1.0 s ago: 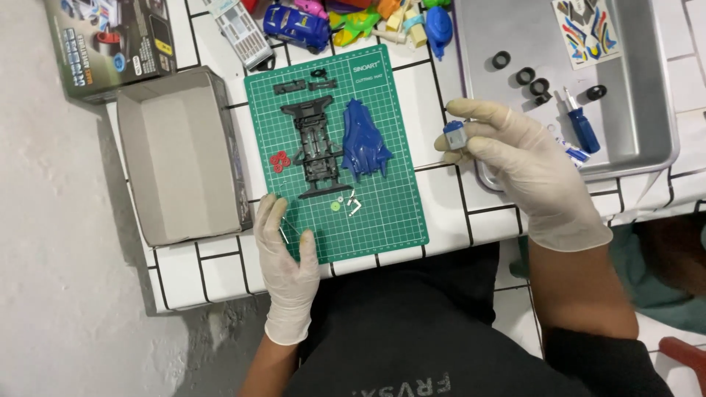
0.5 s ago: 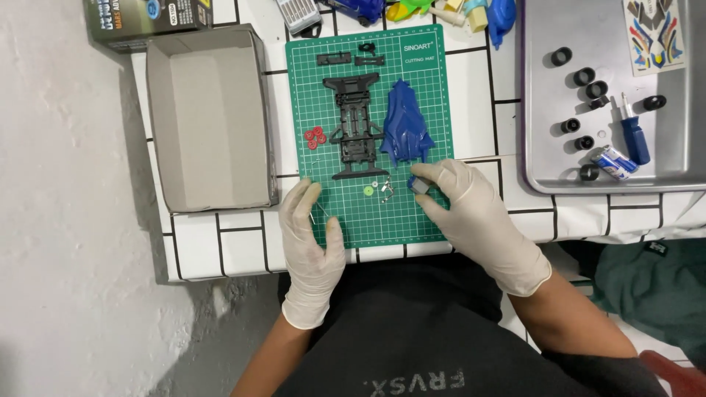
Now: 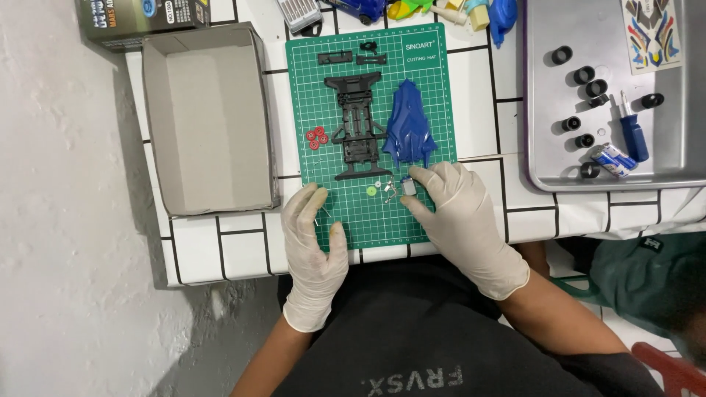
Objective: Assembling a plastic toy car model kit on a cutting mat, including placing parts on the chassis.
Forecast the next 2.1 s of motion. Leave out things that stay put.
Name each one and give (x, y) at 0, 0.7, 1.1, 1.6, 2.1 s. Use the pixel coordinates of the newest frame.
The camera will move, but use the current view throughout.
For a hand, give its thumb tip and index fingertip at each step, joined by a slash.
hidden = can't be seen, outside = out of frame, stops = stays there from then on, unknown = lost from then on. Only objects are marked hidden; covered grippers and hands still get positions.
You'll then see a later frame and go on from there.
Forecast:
right hand: (405, 197)/(412, 171) (416, 206)/(416, 175) (411, 203)/(415, 178) (617, 121)/(625, 95) (665, 126)/(662, 107)

